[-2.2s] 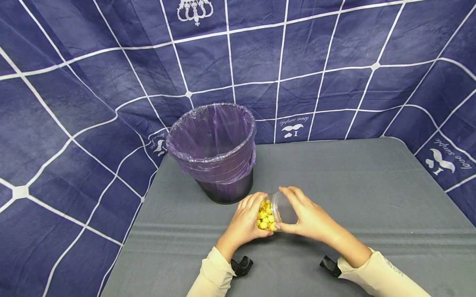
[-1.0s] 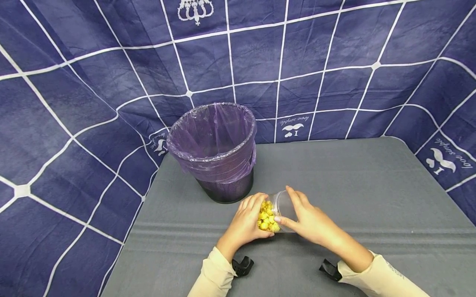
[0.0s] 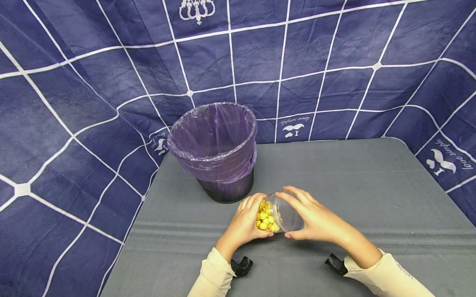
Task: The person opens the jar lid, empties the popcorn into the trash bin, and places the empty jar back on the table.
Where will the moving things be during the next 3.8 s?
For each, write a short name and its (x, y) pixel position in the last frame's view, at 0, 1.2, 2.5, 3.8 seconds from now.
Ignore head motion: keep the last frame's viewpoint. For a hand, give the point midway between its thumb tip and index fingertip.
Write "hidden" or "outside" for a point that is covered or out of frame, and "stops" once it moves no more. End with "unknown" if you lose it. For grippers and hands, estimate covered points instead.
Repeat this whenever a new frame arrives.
clear round jar lid: (289, 213) (322, 200) (320, 206) (320, 206)
right hand: (280, 216) (314, 201) (284, 148) (247, 126)

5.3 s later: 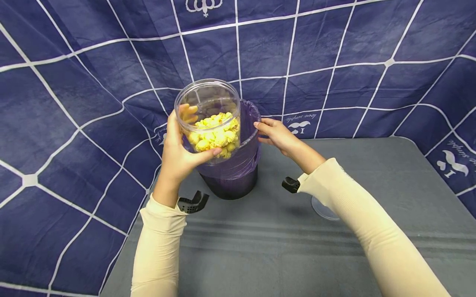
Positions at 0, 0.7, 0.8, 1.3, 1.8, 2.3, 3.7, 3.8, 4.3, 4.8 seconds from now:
clear plastic jar: (210, 122) (204, 88) (205, 88) (204, 97) (199, 97) (195, 88) (211, 87) (213, 88) (228, 107) (245, 149)
yellow popcorn: (214, 135) (202, 105) (202, 105) (200, 107) (216, 111) hidden (240, 185) (240, 185) (240, 185) hidden
left hand: (201, 128) (194, 91) (195, 90) (199, 95) (199, 93) (209, 90) (201, 87) (202, 88) (219, 110) (235, 152)

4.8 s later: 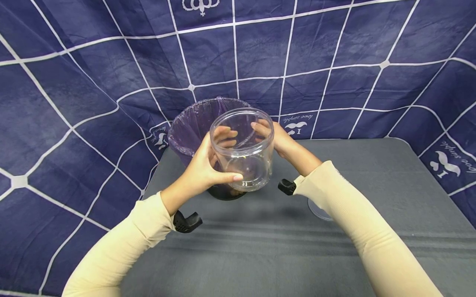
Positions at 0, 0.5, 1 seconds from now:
clear plastic jar: (243, 150) (251, 179) (252, 193)
left hand: (233, 152) (240, 182) (243, 197)

